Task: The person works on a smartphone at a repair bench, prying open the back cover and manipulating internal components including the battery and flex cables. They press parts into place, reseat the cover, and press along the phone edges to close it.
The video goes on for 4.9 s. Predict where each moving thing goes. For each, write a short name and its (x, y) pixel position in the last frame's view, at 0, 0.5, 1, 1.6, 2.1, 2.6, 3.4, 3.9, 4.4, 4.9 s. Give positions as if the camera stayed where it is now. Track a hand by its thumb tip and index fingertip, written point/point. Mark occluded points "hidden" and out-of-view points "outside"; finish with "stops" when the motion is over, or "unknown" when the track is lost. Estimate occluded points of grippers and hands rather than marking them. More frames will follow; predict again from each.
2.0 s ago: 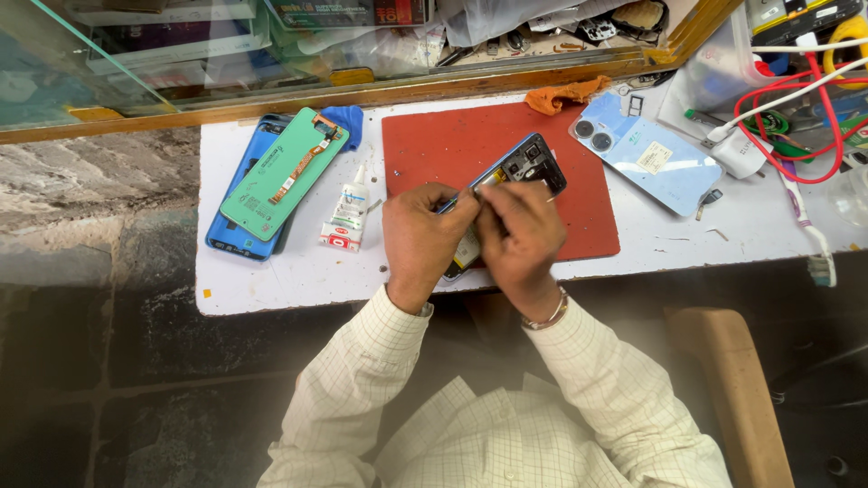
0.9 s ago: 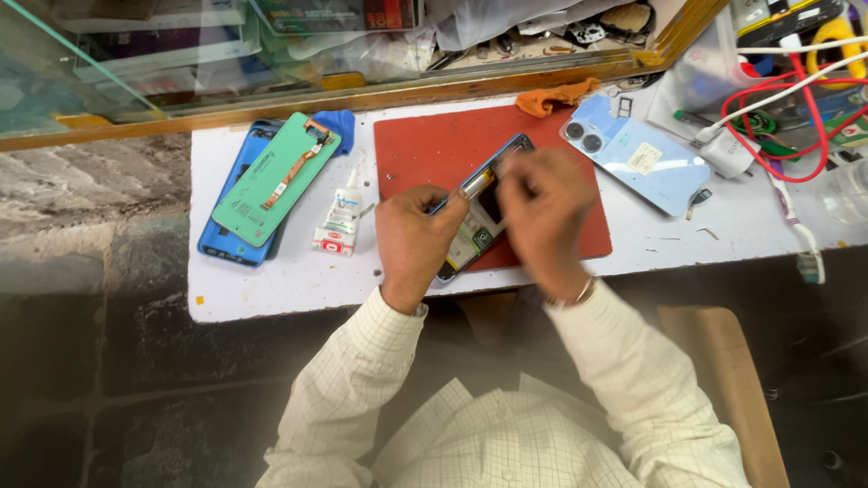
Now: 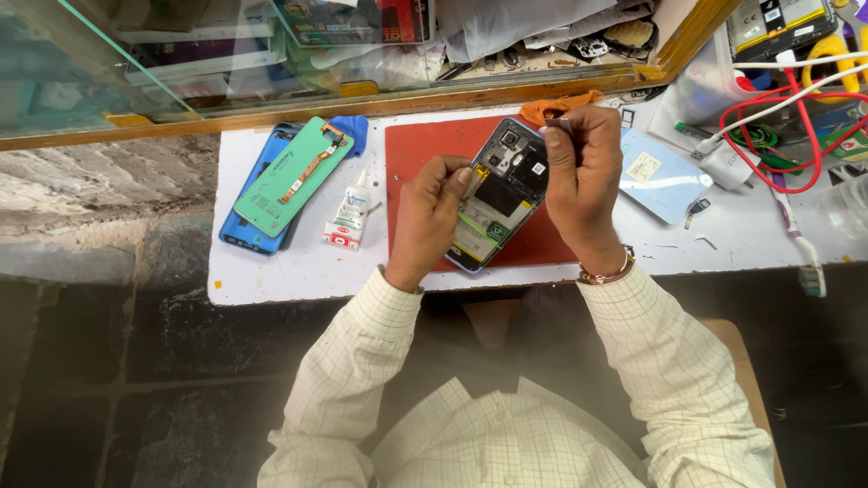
opened blue smartphone: (496, 195) (499, 185) (468, 170) (508, 190) stops
small thin metal blade: (557, 123) (538, 113) (582, 150) (573, 97) (537, 164) (528, 156) (526, 152) (501, 171) (478, 189) (448, 212)
left hand: (468, 170)/(474, 171) (482, 136)/(468, 154) (389, 176)/(392, 158) (466, 217)/(470, 190) (477, 216)/(477, 197) (483, 219)/(484, 204) (483, 221)/(483, 204) (483, 221)/(484, 203) (482, 221)/(483, 204) (471, 218)/(477, 211)
right hand: (551, 129)/(564, 126) (525, 117)/(545, 110) (574, 149)/(573, 152) (563, 92)/(560, 97) (540, 173)/(544, 159) (530, 167)/(533, 158) (511, 170)/(513, 167) (507, 175)/(506, 171) (499, 183)/(499, 176) (461, 217)/(458, 204)

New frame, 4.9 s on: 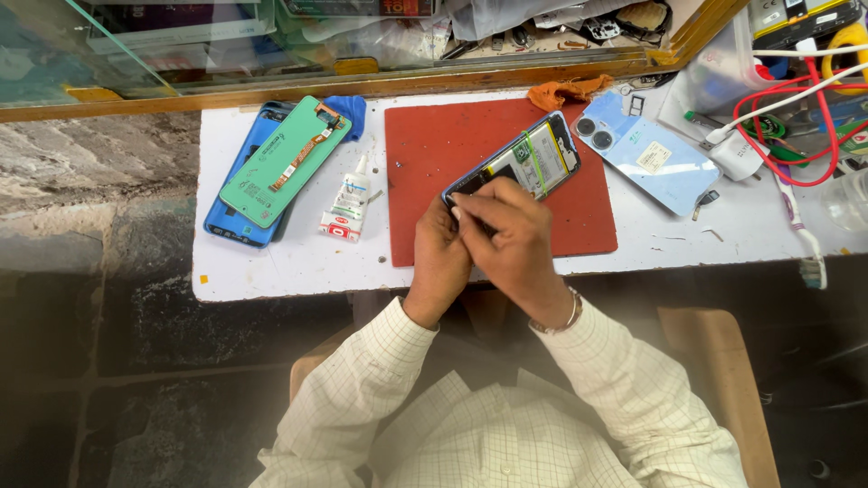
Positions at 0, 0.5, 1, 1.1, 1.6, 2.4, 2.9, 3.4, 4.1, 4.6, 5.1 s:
small thin metal blade: (452, 201) (458, 212) (462, 215) (463, 215) (463, 190) (488, 172) (496, 165) (504, 162) (514, 158) (512, 163) (482, 183)
left hand: (472, 206)/(478, 199) (474, 214)/(479, 194) (475, 212)/(479, 191) (476, 214)/(481, 191) (474, 205)/(481, 195) (483, 209)/(484, 190) (484, 210)/(484, 190) (482, 210)/(483, 190) (491, 204)/(485, 165) (486, 198)/(488, 173) (486, 197)/(489, 173)
right hand: (464, 206)/(462, 192) (476, 215)/(465, 206) (478, 206)/(464, 197) (483, 211)/(469, 203) (474, 196)/(475, 186) (511, 163)/(511, 157) (518, 157)/(520, 155) (508, 163)/(509, 156) (519, 168)/(522, 158) (510, 168)/(511, 163) (508, 172)/(507, 165)

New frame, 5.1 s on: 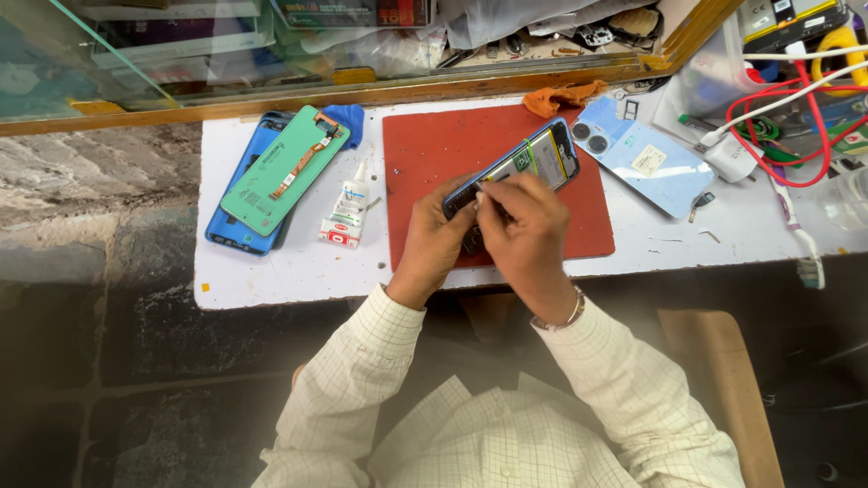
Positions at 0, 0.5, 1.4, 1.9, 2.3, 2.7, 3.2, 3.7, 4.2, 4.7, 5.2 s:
small thin metal blade: (479, 188) (488, 183) (513, 159) (496, 171) (508, 162) (516, 155) (527, 147) hidden hidden hidden hidden
left hand: (484, 202)/(486, 178) (482, 204)/(484, 179) (482, 200)/(486, 178) (483, 200)/(487, 179) (482, 201)/(485, 179) (482, 204)/(484, 180) (482, 203)/(484, 181) (479, 206)/(484, 181) (480, 217)/(486, 178) stops
right hand: (504, 177)/(503, 171) (511, 173)/(509, 169) (517, 170)/(520, 160) (508, 170)/(509, 163) (502, 172)/(503, 166) (499, 179)/(499, 174) (509, 169)/(509, 169) (499, 180)/(500, 172) (484, 195)/(483, 187) (488, 191)/(486, 185) (503, 179)/(502, 175)

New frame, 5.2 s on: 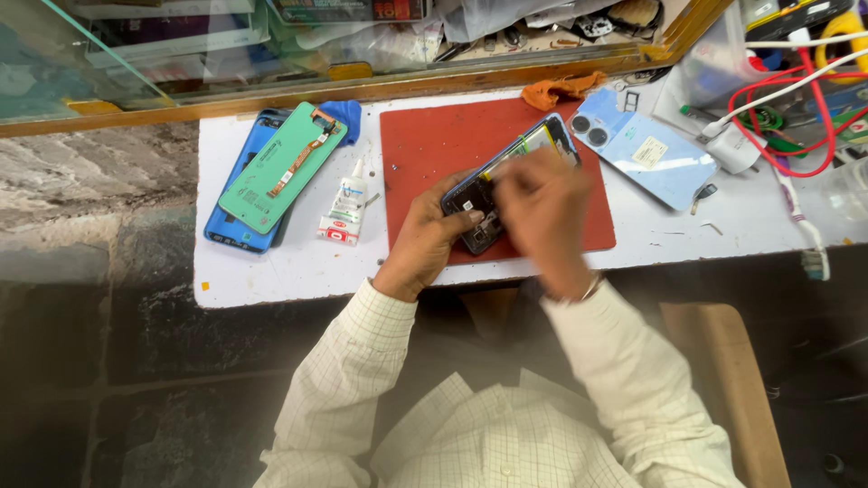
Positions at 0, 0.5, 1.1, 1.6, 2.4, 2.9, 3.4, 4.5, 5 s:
opened blue smartphone: (507, 179) (509, 178) (505, 184) (522, 185) (549, 214) (544, 210) (531, 187) (493, 162) (481, 197)
small thin metal blade: hidden hidden hidden (610, 131) (656, 159) (651, 153) (619, 137) (587, 127) (568, 163)
left hand: (479, 216)/(485, 176) (480, 215)/(486, 176) (479, 216)/(487, 177) (490, 217)/(498, 176) (505, 257)/(518, 172) (502, 241)/(509, 175) (502, 212)/(489, 160) (463, 150)/(469, 129) (471, 183)/(474, 165)
right hand: (502, 173)/(501, 169) (507, 169)/(508, 166) (511, 169)/(508, 166) (609, 137)/(611, 137) (651, 164)/(645, 168) (647, 157)/(643, 159) (615, 141)/(613, 140) (599, 131)/(598, 126) (560, 171)/(559, 167)

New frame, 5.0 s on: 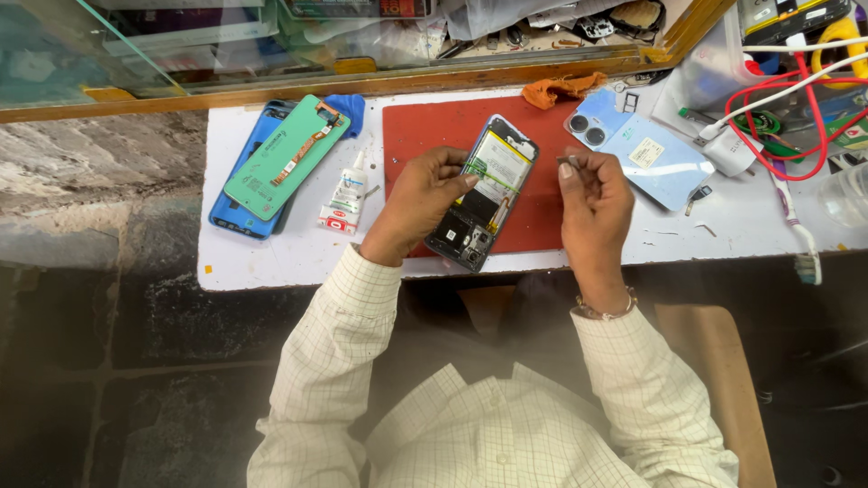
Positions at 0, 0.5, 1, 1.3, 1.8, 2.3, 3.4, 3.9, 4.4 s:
small thin metal blade: (567, 161) (491, 140) (490, 143) (483, 154) (472, 171) hidden hidden hidden (535, 98)
left hand: (472, 178)/(476, 160) (479, 184)/(489, 157) (483, 186)/(495, 164) (483, 186)/(494, 161) (484, 187)/(494, 163) (482, 188)/(493, 163) (481, 187)/(492, 164) (482, 188)/(492, 163) (477, 178)/(482, 150)
right hand: (559, 169)/(559, 164) (497, 145)/(499, 136) (489, 152)/(491, 146) (489, 155)/(490, 151) (489, 157)/(488, 153) (487, 152)/(488, 147) (486, 151)/(488, 147) (486, 149)/(488, 145) (535, 109)/(535, 104)

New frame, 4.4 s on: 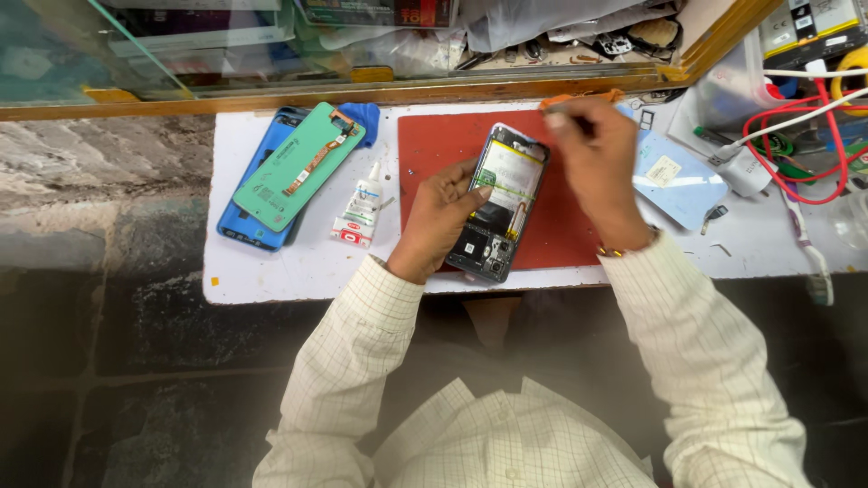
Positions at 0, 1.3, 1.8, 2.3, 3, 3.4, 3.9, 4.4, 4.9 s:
small thin metal blade: (549, 111) (504, 134) (497, 140) (492, 126) (491, 127) (490, 125) (490, 145) (491, 135) (485, 123)
left hand: (489, 190)/(494, 161) (506, 149)/(514, 123) (512, 157)/(517, 127) (507, 162)/(510, 124) (508, 166)/(509, 126) (508, 166)/(509, 125) (507, 171)/(510, 130) (507, 164)/(506, 121) (502, 159)/(501, 119)
right hand: (549, 123)/(549, 117) (513, 139)/(513, 129) (504, 143)/(504, 132) (498, 131)/(501, 120) (497, 134)/(499, 123) (498, 131)/(499, 119) (499, 147)/(497, 138) (500, 141)/(498, 132) (493, 132)/(491, 121)

